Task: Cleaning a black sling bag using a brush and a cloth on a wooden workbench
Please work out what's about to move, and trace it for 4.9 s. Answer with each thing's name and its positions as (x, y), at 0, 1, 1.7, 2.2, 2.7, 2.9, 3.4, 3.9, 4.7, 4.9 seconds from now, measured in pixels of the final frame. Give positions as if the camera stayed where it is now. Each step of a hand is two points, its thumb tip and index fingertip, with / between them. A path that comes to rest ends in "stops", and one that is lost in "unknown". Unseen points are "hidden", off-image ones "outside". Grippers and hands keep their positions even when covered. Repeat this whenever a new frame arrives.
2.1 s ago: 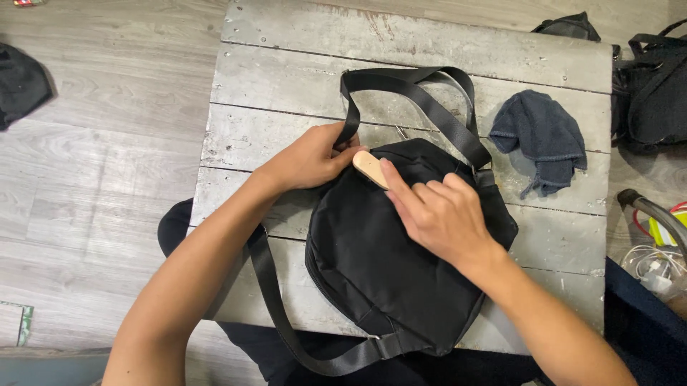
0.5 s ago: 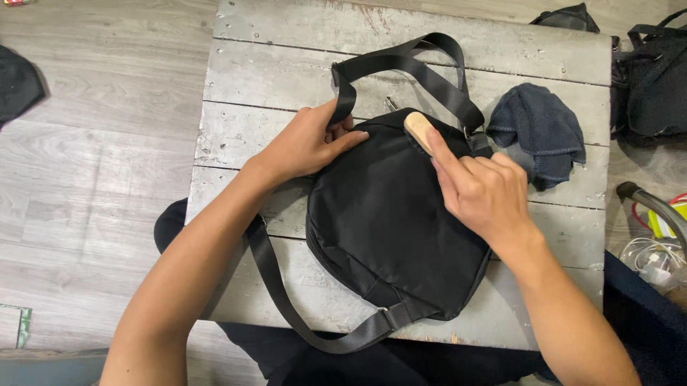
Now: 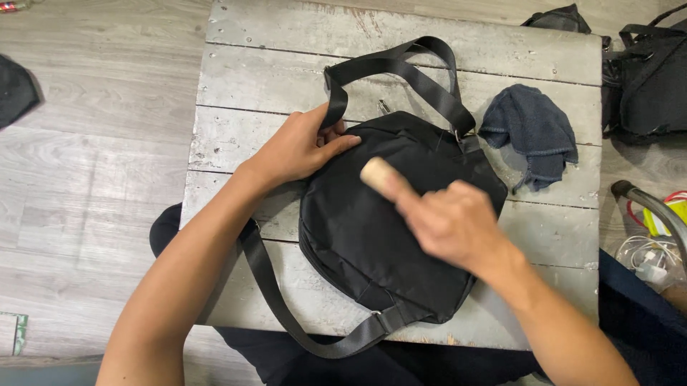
black sling bag: (399, 214) (398, 210) (381, 206) (385, 196) (384, 197) (374, 183) (372, 188) (370, 188) (360, 170) (360, 169)
wooden-handled brush: (386, 182) (342, 272) (426, 146) (346, 258) (362, 224) (413, 164) (415, 161) (398, 185) (441, 146) (367, 240)
left hand: (354, 140)/(341, 133) (353, 144)/(339, 131) (338, 141)/(314, 122) (332, 123)/(314, 127) (330, 124)/(312, 125) (321, 113)/(295, 117) (352, 136)/(377, 104) (363, 147)/(373, 107) (345, 136)/(366, 104) (342, 134)/(363, 105)
right hand: (405, 206)/(384, 178) (374, 285)/(341, 274) (441, 176)/(429, 142) (376, 270)/(347, 254) (391, 243)/(369, 222) (431, 178)/(415, 151) (432, 182)/(420, 159) (416, 203)/(402, 177) (453, 170)/(445, 145) (398, 257)/(374, 240)

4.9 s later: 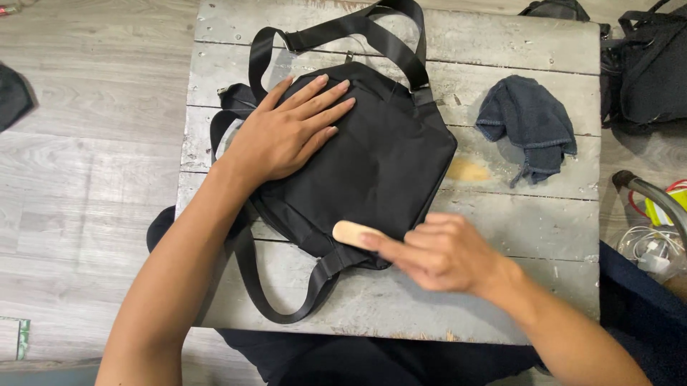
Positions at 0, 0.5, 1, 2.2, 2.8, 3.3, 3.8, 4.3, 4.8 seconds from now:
black sling bag: (352, 165) (352, 164) (339, 166) (340, 166) (338, 165) (339, 166) (337, 167) (351, 171) (358, 192)
wooden-handled brush: (361, 237) (396, 203) (423, 156) (388, 200) (428, 147) (374, 202) (344, 242) (369, 207) (398, 152)
left hand: (333, 131)/(353, 100) (333, 131)/(353, 100) (320, 129)/(343, 100) (318, 129)/(341, 101) (318, 128)/(341, 99) (316, 129)/(339, 99) (318, 127)/(337, 105) (330, 132)/(350, 106) (326, 143)/(360, 121)
right hand: (393, 254)/(367, 238) (422, 212)/(396, 201) (452, 169)/(430, 157) (413, 210)/(389, 201) (446, 168)/(436, 149) (397, 219)/(382, 204) (370, 265)/(347, 247) (396, 223)/(376, 204) (416, 181)/(400, 150)

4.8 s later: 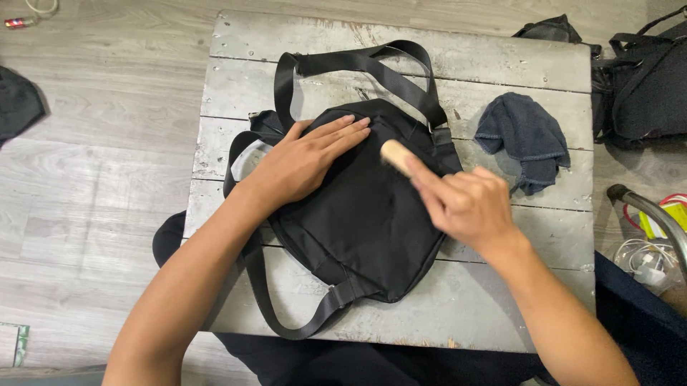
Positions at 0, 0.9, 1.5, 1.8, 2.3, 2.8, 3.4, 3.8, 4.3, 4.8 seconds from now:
black sling bag: (365, 199) (389, 212) (397, 214) (400, 214) (400, 217) stops
wooden-handled brush: (404, 162) (385, 167) (354, 211) (344, 220) (353, 217) (338, 246) (396, 181) (429, 147) (422, 142) (405, 146)
left hand: (336, 153)/(368, 133) (341, 147)/(367, 119) (340, 148)/(367, 123) (335, 143)/(366, 122) (350, 152)/(373, 135) (358, 146)/(377, 139) (355, 143)/(378, 137) (355, 146)/(374, 132) (356, 146)/(375, 129) (356, 149)/(366, 118)
right hand: (421, 189)/(406, 160) (396, 192)/(381, 170) (376, 227)/(354, 212) (367, 239)/(342, 222) (378, 233)/(354, 216) (364, 261)/(336, 251) (419, 206)/(399, 185) (439, 173)/(431, 144) (427, 169)/(419, 143) (422, 165)/(409, 139)

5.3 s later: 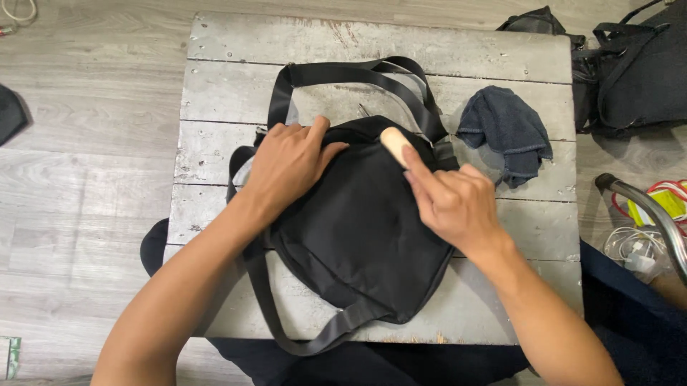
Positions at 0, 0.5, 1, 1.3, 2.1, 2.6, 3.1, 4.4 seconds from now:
black sling bag: (363, 219) (325, 218) (312, 214) (320, 205) (359, 183) (367, 180) (372, 182) (328, 170)
wooden-handled brush: (400, 150) (400, 161) (403, 164) (410, 161) (343, 258) (324, 221) (354, 252) (379, 204)
left hand: (344, 148)/(323, 132) (312, 144)/(296, 123) (297, 136)/(284, 115) (296, 128)/(279, 109) (306, 120)/(285, 115) (313, 114)/(295, 113) (324, 119)/(303, 116) (286, 104)/(265, 100)
right hand: (413, 177)/(402, 152) (415, 181)/(404, 154) (422, 181)/(407, 157) (430, 181)/(414, 160) (369, 267)/(345, 258) (349, 232)/(329, 213) (382, 261)/(357, 245) (407, 217)/(387, 207)

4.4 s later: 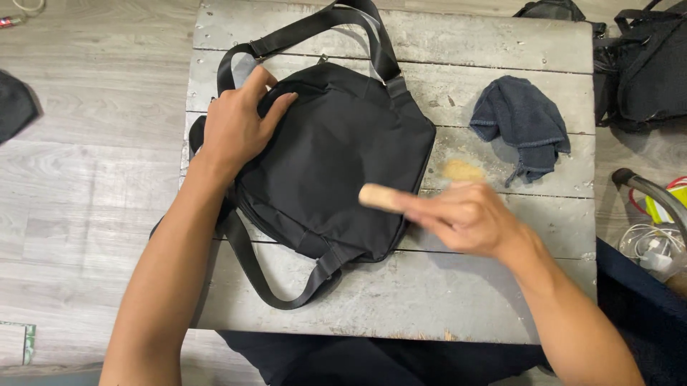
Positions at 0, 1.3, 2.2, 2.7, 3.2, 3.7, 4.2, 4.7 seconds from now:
black sling bag: (335, 163) (335, 183) stops
wooden-handled brush: (388, 199) (408, 149) (380, 185) (348, 241) (371, 204) (405, 164) (397, 167) (406, 166)
left hand: (292, 95)/(271, 90) (301, 113)/(284, 99) stops
right hand: (416, 212)/(396, 203) (420, 175)/(408, 151) (403, 206)/(386, 192) (373, 256)/(350, 243) (396, 217)/(381, 208) (424, 189)/(412, 158) (414, 196)/(400, 164) (424, 186)/(408, 159)

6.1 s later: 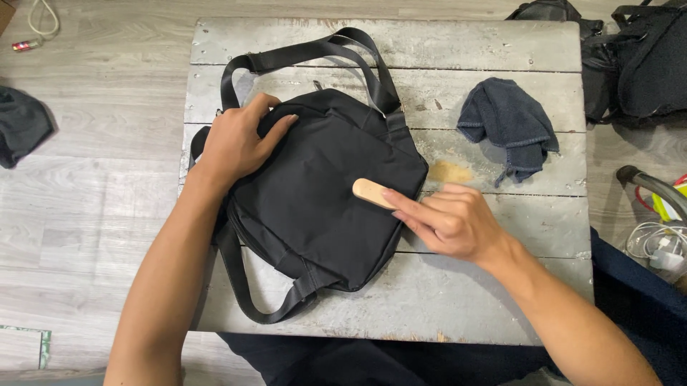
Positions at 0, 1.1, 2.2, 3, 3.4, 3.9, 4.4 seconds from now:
black sling bag: (326, 189) (331, 191) (344, 169) (357, 170) (353, 171) (366, 177) (362, 174)
wooden-handled brush: (380, 196) (377, 202) (505, 115) (276, 129) (258, 108) (281, 117) (282, 116)
dark blue-grey cloth: (509, 125) (509, 125) (509, 125) (509, 125) (439, 103) (332, 239) (342, 238)
left hand: (290, 121)/(276, 108) (314, 162)/(311, 140) (379, 258)/(386, 226) (273, 156)/(254, 162) (283, 128)/(252, 140) (291, 138)/(272, 147) (285, 140)/(269, 144)
right hand: (402, 210)/(384, 188) (400, 216)/(383, 202) (512, 137)/(518, 109) (485, 124)/(524, 83) (438, 115)/(434, 89) (320, 251)/(326, 233) (334, 249)/(338, 228)

